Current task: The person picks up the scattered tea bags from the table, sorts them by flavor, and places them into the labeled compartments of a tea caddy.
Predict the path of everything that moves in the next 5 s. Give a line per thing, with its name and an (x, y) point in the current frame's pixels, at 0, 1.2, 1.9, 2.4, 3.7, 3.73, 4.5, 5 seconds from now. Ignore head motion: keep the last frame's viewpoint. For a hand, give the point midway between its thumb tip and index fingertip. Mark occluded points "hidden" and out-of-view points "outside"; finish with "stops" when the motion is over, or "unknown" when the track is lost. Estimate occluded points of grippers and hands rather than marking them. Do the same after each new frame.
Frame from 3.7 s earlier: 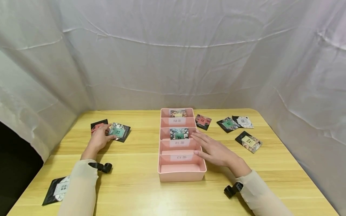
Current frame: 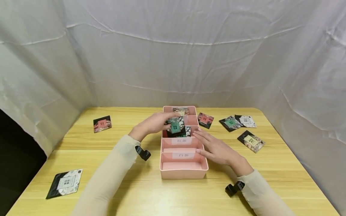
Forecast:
left hand: (177, 121) (177, 127) (163, 125) (151, 125) (116, 137) (116, 138) (97, 158) (84, 173)

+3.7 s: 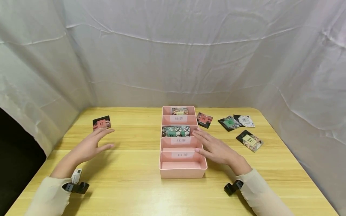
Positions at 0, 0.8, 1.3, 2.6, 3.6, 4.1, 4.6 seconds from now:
white and black tea bag: (76, 176) (76, 176) (67, 184) (70, 181) (92, 160) (105, 152) (120, 145)
left hand: (115, 138) (96, 158) (84, 173) (85, 167) (99, 148) (110, 142) (123, 136)

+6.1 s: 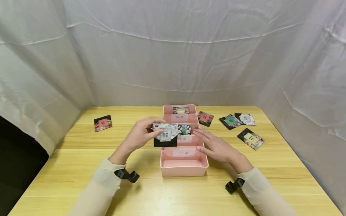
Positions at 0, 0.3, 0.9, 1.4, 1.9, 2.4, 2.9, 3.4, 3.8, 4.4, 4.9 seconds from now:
white and black tea bag: (165, 135) (172, 140) (177, 152) (178, 159) (179, 160) (178, 159) stops
left hand: (166, 128) (172, 133) (178, 145) (179, 154) (180, 158) (180, 156) (179, 155) (178, 155) (172, 147) (161, 136) (147, 129)

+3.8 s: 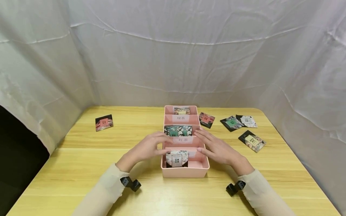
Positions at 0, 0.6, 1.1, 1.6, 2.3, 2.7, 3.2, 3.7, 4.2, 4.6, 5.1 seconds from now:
red and black tea bag: (104, 123) (104, 123) (104, 123) (104, 123) (104, 123) (107, 120) (105, 121) (106, 120) (106, 119) (105, 117) (108, 114)
left hand: (173, 148) (162, 136) (148, 129) (130, 123) (112, 121) (106, 120) (101, 121) (101, 121) (101, 120) (102, 119) (104, 116)

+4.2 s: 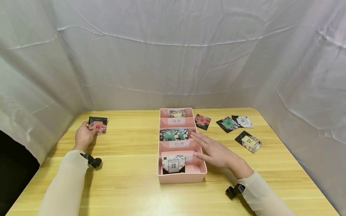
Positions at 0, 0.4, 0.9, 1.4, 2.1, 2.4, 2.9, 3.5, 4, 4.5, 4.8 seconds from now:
red and black tea bag: (98, 125) (97, 123) (100, 121) (105, 115) (125, 111) (135, 113) (153, 118) (169, 128) (174, 137) (176, 144) (178, 147)
left hand: (94, 125) (95, 124) (97, 121) (103, 114) (122, 108) (131, 109) (150, 114) (168, 121) (176, 129) (182, 137) (184, 141)

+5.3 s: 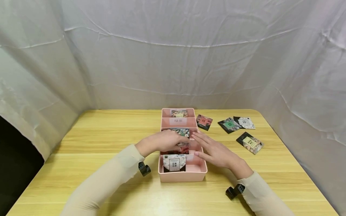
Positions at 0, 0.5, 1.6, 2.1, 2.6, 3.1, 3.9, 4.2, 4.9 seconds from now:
left hand: (187, 145) (186, 144) (171, 137) (168, 140) (166, 142) stops

